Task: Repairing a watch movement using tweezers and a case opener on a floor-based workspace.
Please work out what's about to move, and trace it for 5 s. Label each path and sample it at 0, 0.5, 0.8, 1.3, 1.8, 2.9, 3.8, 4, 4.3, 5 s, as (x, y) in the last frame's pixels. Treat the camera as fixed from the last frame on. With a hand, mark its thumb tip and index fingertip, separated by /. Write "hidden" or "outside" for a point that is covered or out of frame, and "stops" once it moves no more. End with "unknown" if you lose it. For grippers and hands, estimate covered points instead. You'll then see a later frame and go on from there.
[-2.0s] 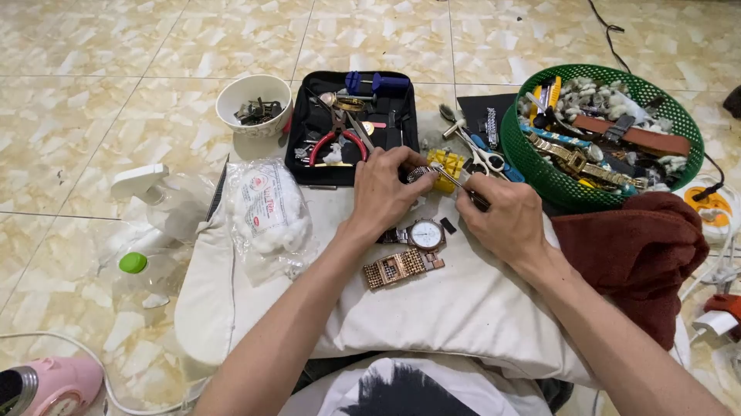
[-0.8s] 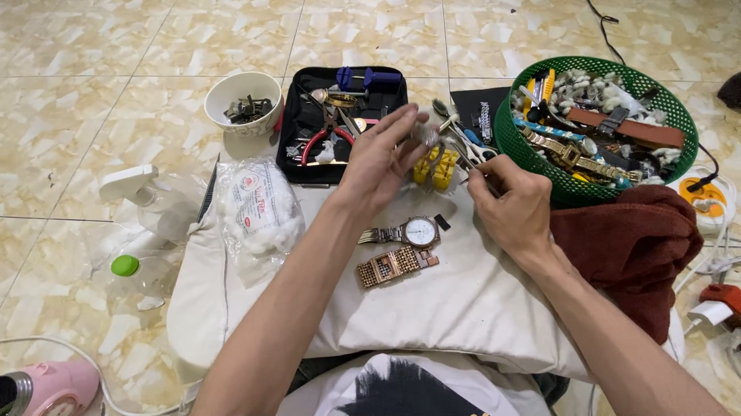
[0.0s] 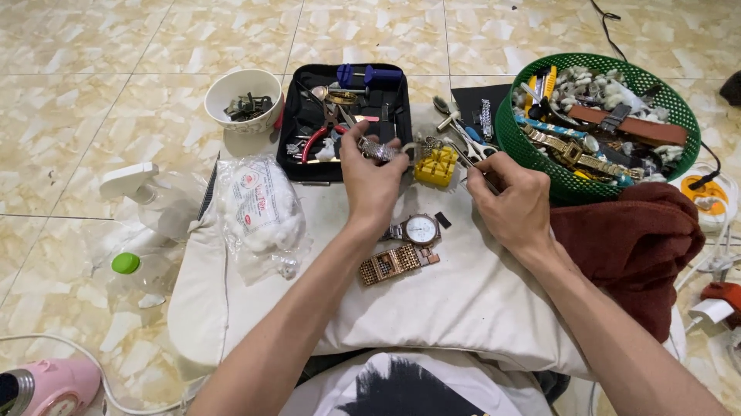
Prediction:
silver metal-band watch: (388, 150) (411, 156) (445, 136) (417, 165) (418, 167) (410, 161) (389, 95) hidden hidden hidden
dark-handled metal tweezers: (471, 164) (472, 164) (481, 159) (464, 174) (453, 183) (468, 169) (464, 166) (463, 166) (463, 167) (478, 159)
yellow watch holder block: (435, 165) (435, 165) (435, 165) (435, 165) (435, 165) (435, 165) (435, 165) (435, 165) (403, 210) (433, 177)
left hand: (410, 162)/(365, 125) (417, 159)/(422, 148) (448, 136)/(457, 121) (412, 160)/(411, 155) (414, 162)/(414, 159) (416, 158)/(407, 147) (395, 83)/(402, 71) (405, 87)/(412, 82) (429, 235)/(408, 186) (439, 142)/(424, 174)
right hand: (477, 169)/(474, 171) (477, 168)/(474, 170) (486, 165)/(482, 165) (463, 179)/(462, 181) (451, 187)/(456, 190) (473, 170)/(470, 176) (468, 174)/(471, 182) (469, 174)/(471, 183) (469, 172)/(469, 175) (481, 167)/(479, 169)

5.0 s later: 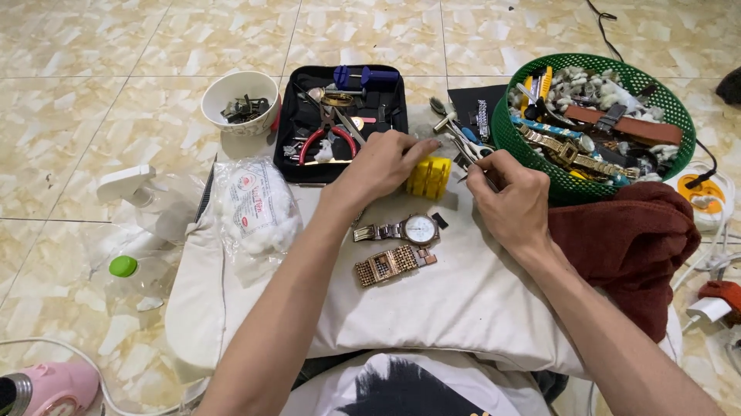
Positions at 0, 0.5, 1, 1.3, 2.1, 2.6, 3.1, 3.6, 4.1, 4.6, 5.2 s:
silver metal-band watch: hidden (396, 130) (429, 141) (420, 154) (429, 149) (419, 154) (428, 146) (447, 135) (417, 160) (415, 166) (412, 167)
dark-handled metal tweezers: (474, 159) (474, 158) (474, 156) (475, 157) (475, 156) (473, 159) (474, 158) (475, 157) (469, 162) (459, 166) (462, 163)
yellow watch holder block: (428, 177) (435, 161) stops
left hand: (434, 142)/(419, 175) (421, 135)/(417, 112) (436, 151)/(455, 119) (427, 165)/(427, 132) (451, 156)/(444, 136) (427, 157)/(423, 143) (450, 152)/(448, 144) (450, 135)/(450, 129) (428, 169)/(413, 153) (423, 182)/(418, 159) (422, 180)/(418, 159)
right hand: (476, 167)/(474, 169) (478, 167)/(476, 168) (480, 168)/(477, 167) (480, 168)/(478, 168) (480, 168)/(477, 168) (477, 169)/(474, 170) (480, 168)/(476, 168) (482, 167)/(478, 168) (474, 169)/(471, 170) (462, 171)/(461, 172) (465, 168)/(466, 169)

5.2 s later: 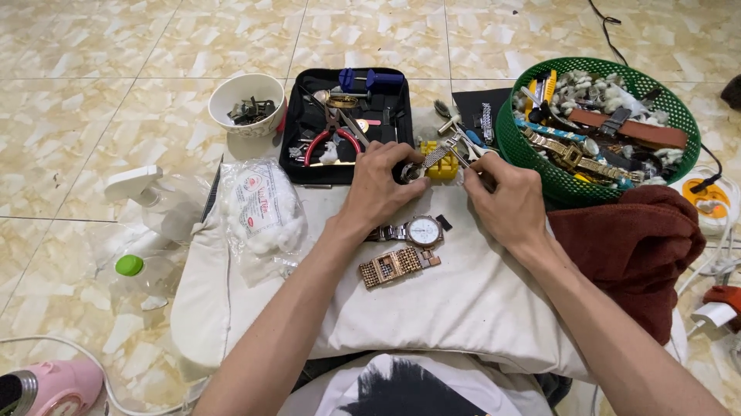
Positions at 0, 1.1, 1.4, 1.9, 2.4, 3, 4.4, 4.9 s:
dark-handled metal tweezers: (467, 165) (462, 176) (459, 175) (457, 174) (467, 169) (455, 177) (468, 163) (456, 175)
right hand: (469, 171)/(470, 171) (462, 179)/(465, 178) (458, 179)/(460, 178) (459, 180)/(461, 179) (468, 174)/(468, 175) (457, 180)/(458, 181) (470, 171)/(472, 173) (454, 182)/(459, 185)

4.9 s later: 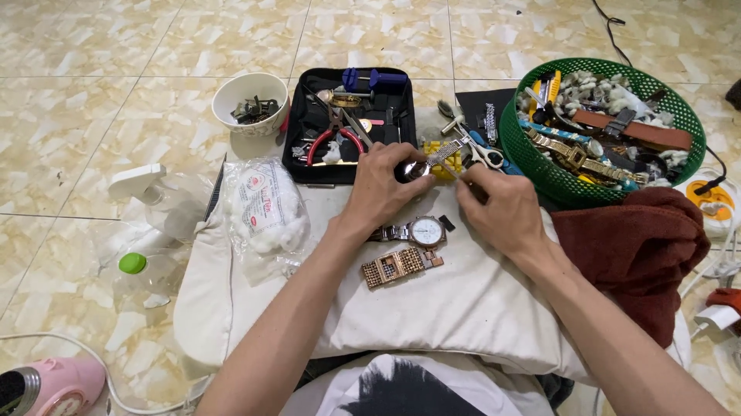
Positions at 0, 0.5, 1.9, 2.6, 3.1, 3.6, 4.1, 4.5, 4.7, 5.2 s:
silver metal-band watch: (417, 169) (418, 169) (425, 150) (426, 148) (450, 146) (437, 150) (449, 149) (457, 152) (441, 158) (428, 167)
dark-handled metal tweezers: (460, 176) (474, 162) (483, 159) (478, 161) (489, 153) (487, 153) (488, 153) (490, 152) (488, 154) (464, 181)
left hand: (435, 178)/(425, 161) (435, 179)/(426, 161) (445, 144)/(442, 153) (429, 143)/(426, 146) (476, 141)/(471, 142) (430, 146)/(426, 147) (464, 125)/(456, 132) (471, 126)/(464, 131) (444, 148)/(440, 152) (431, 170)/(427, 166)
right hand: (457, 183)/(463, 185) (476, 170)/(477, 171) (487, 170)/(484, 170) (483, 171)/(481, 171) (496, 163)/(492, 163) (493, 164)/(489, 164) (494, 164)/(490, 163) (497, 163)/(494, 162) (494, 163)/(490, 163) (464, 184)/(463, 183)

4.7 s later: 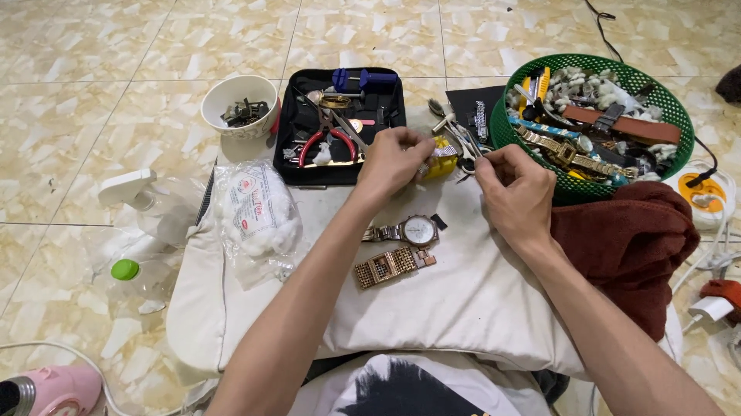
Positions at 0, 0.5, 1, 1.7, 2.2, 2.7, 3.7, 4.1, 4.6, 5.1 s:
silver metal-band watch: (431, 157) (418, 166) (415, 168) (416, 167) (415, 167) (415, 166) (543, 118) (585, 167) stops
dark-handled metal tweezers: (477, 151) (454, 180) (461, 169) (470, 170) (462, 176) (452, 182) hidden hidden (475, 157) (475, 156)
red-handled pliers: (326, 128) (326, 128) (326, 128) (326, 128) (326, 128) (326, 128) (326, 128) (326, 128) (326, 128) (311, 132)
left hand: (434, 147)/(430, 151) (420, 169)/(418, 165) (412, 165)/(416, 159) (411, 164)/(415, 158) (410, 162)/(415, 157) (411, 162)/(415, 156) (558, 137)/(570, 100) (553, 155)/(569, 139) (372, 144)/(375, 136) (352, 142)/(362, 125)
right hand: (484, 160)/(480, 161) (454, 182)/(454, 181) (460, 182)/(466, 182) (472, 177)/(476, 178) (459, 186)/(464, 189) (453, 189)/(456, 194) (486, 171)/(485, 172) (485, 170)/(490, 175) (481, 168)/(478, 168) (482, 167)/(477, 168)

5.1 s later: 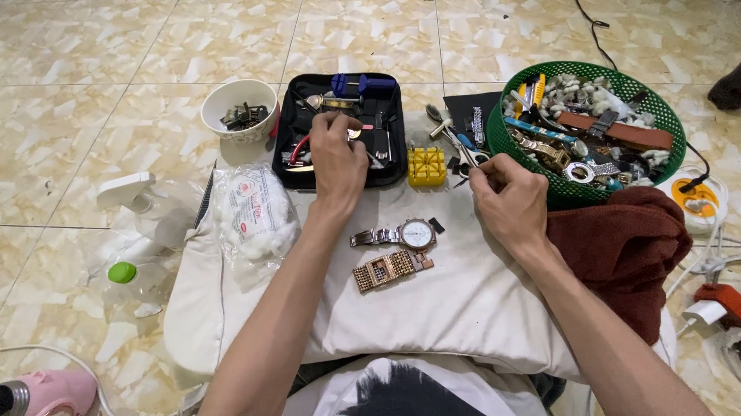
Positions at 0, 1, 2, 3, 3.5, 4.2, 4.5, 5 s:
dark-handled metal tweezers: (472, 161) (473, 161) (459, 169) (460, 172) (457, 174) stops
round gold watch case: (335, 106) (348, 103) (421, 156) (427, 162) stops
red-handled pliers: (310, 135) (295, 128) (314, 122) stops
left hand: (351, 146)/(360, 129) (352, 113)/(347, 106) (427, 171)/(426, 163) (441, 181)/(419, 148) (448, 176)/(423, 142) (444, 179)/(419, 152) (444, 175)/(416, 150) (445, 180)/(412, 152)
right hand: (479, 171)/(475, 172) (479, 170)/(474, 172) (466, 177)/(463, 176) (467, 183)/(463, 183) (462, 182)/(461, 185) stops

